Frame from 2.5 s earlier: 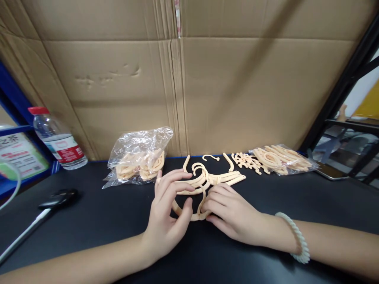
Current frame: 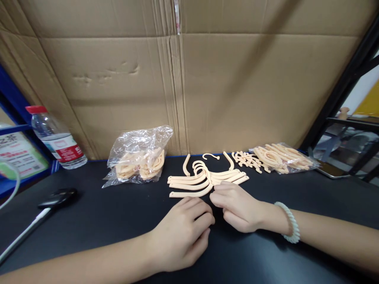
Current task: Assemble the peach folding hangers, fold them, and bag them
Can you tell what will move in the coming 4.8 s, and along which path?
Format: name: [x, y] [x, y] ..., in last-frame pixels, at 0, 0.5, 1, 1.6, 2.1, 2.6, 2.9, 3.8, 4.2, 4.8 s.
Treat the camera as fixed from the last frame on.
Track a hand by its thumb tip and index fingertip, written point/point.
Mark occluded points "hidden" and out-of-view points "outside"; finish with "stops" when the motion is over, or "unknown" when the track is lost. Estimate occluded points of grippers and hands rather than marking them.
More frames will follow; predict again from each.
peach hanger hook: [210, 155] [210, 155] [210, 155] [213, 137] [226, 161] [234, 169] [227, 171] [219, 177] stops
peach hanger arm: [185, 164] [185, 164] [185, 161] [185, 162] [211, 174] [204, 180] [193, 178] [192, 205] [190, 197] [190, 192]
left hand: [207, 229]/[216, 229] [185, 181]/[195, 182] [173, 173]/[188, 173] [182, 168]/[180, 174] [200, 194]/[211, 197] [207, 197]/[192, 189] [204, 191]/[197, 189] [207, 206]/[207, 210] [207, 203]/[207, 208] [208, 201]/[204, 206]
right hand: [225, 213]/[225, 213] [229, 212]/[229, 211] [214, 152]/[214, 151] [217, 145]/[218, 145] [222, 184]/[224, 184] [219, 192]/[220, 192] [215, 196]/[216, 195] [213, 196]/[216, 200] [214, 194]/[215, 199] [214, 192]/[216, 198]

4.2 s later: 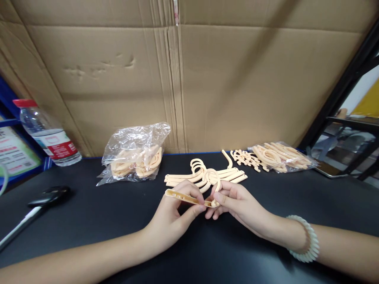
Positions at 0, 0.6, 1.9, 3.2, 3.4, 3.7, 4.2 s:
peach hanger hook: [217, 177] [217, 177] [214, 180] [225, 169] [220, 170] [217, 173] [217, 172]
peach hanger arm: [186, 198] [186, 193] [189, 199] [182, 188] [182, 189] [187, 193] [188, 193]
left hand: [204, 202]/[204, 208] [205, 201]/[201, 206] [208, 208]/[203, 209] [202, 196]/[196, 195] [204, 197]/[198, 197] [205, 202]/[203, 204] [204, 202]/[203, 206]
right hand: [211, 194]/[212, 199] [212, 191]/[213, 197] [211, 194]/[217, 202] [211, 190]/[213, 191] stops

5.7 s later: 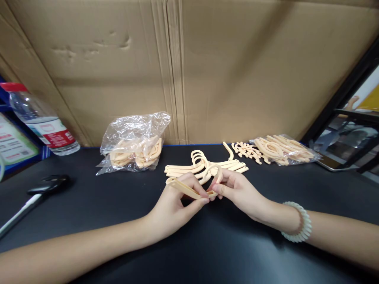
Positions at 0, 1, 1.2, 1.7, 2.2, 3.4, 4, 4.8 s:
peach hanger hook: [219, 169] [204, 164] [205, 164] [208, 162] [207, 164] [196, 178] [205, 172] [207, 173]
peach hanger arm: [188, 190] [182, 170] [182, 170] [180, 169] [180, 169] [180, 181] [179, 177] [191, 195]
peach hanger arm: [230, 151] [228, 150] [229, 150] [243, 141] [214, 155] [222, 165] [223, 174] [234, 186]
left hand: [207, 197]/[206, 201] [206, 185]/[198, 183] [207, 186]/[199, 185] [206, 185]/[199, 184] [207, 188]/[198, 183] [209, 195]/[207, 193] [206, 191]/[203, 190] [183, 172]/[173, 154]
right hand: [209, 186]/[217, 189] [231, 152]/[224, 152] [238, 153]/[228, 156] [240, 141]/[237, 142] [225, 166]/[217, 164] [214, 181]/[210, 181] [211, 190]/[207, 186] [240, 161]/[245, 155]

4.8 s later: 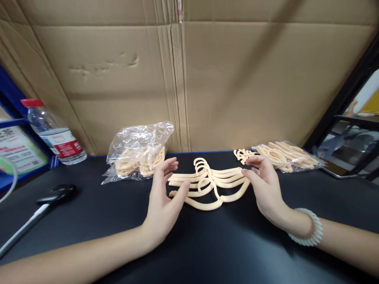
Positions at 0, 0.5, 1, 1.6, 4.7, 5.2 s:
peach hanger hook: [211, 181] [210, 176] [209, 160] stops
peach hanger arm: [195, 204] [187, 194] [191, 180] stops
peach hanger arm: [238, 195] [231, 199] [231, 177] [232, 180] stops
left hand: [187, 181]/[178, 163] [211, 224]/[217, 218] [208, 220]/[214, 201] [209, 222]/[217, 216] [209, 220]/[218, 221] [209, 220]/[218, 221]
right hand: [243, 169]/[248, 163] [230, 206]/[224, 209] [226, 199]/[217, 200] [231, 196]/[225, 205] unknown

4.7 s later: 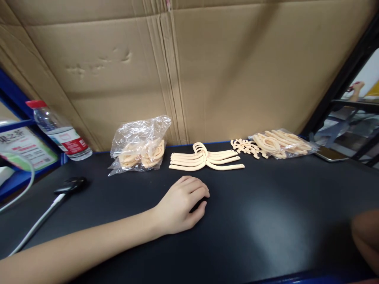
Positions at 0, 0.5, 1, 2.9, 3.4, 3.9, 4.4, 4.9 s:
peach hanger arm: [188, 169] [188, 169] [188, 169] [188, 169] [188, 169] [188, 169] [191, 167] [190, 177]
left hand: [203, 201]/[211, 202] [203, 201]/[211, 201] [203, 200]/[210, 200] [202, 201]/[208, 199] [203, 200]/[210, 199] [195, 190]/[203, 186] [187, 183]/[194, 171] [188, 178]/[193, 179]

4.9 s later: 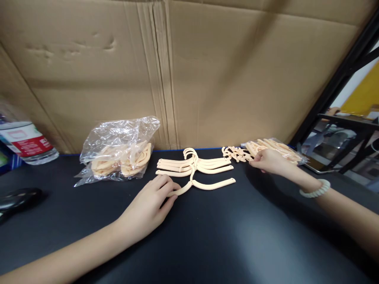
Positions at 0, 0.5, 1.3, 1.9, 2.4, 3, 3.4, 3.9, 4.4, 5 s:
peach hanger hook: [192, 164] [195, 158] [194, 148] [189, 147] [185, 148] [186, 155] [186, 156] [185, 153] [184, 152] [186, 155]
peach hanger arm: [177, 192] [176, 188] [175, 186] [172, 186] stops
peach hanger arm: [214, 186] [213, 198] [211, 192] [209, 187] [206, 183] stops
small peach hanger clip: [250, 159] [275, 148] [239, 159] [237, 166] [234, 169] [233, 171] [233, 171] [236, 164] [236, 166] [232, 168]
left hand: [175, 193]/[181, 194] [174, 191]/[184, 185] [174, 189]/[184, 181] [172, 187]/[179, 184] [170, 186]/[176, 184] stops
right hand: [250, 162]/[260, 169] [271, 140]/[267, 138] [240, 167]/[242, 162] [232, 177]/[236, 173] [231, 173]/[230, 176] [228, 179]/[230, 181] [228, 180]/[231, 181] [227, 180]/[231, 177] [229, 171]/[227, 175] [227, 175]/[230, 180]

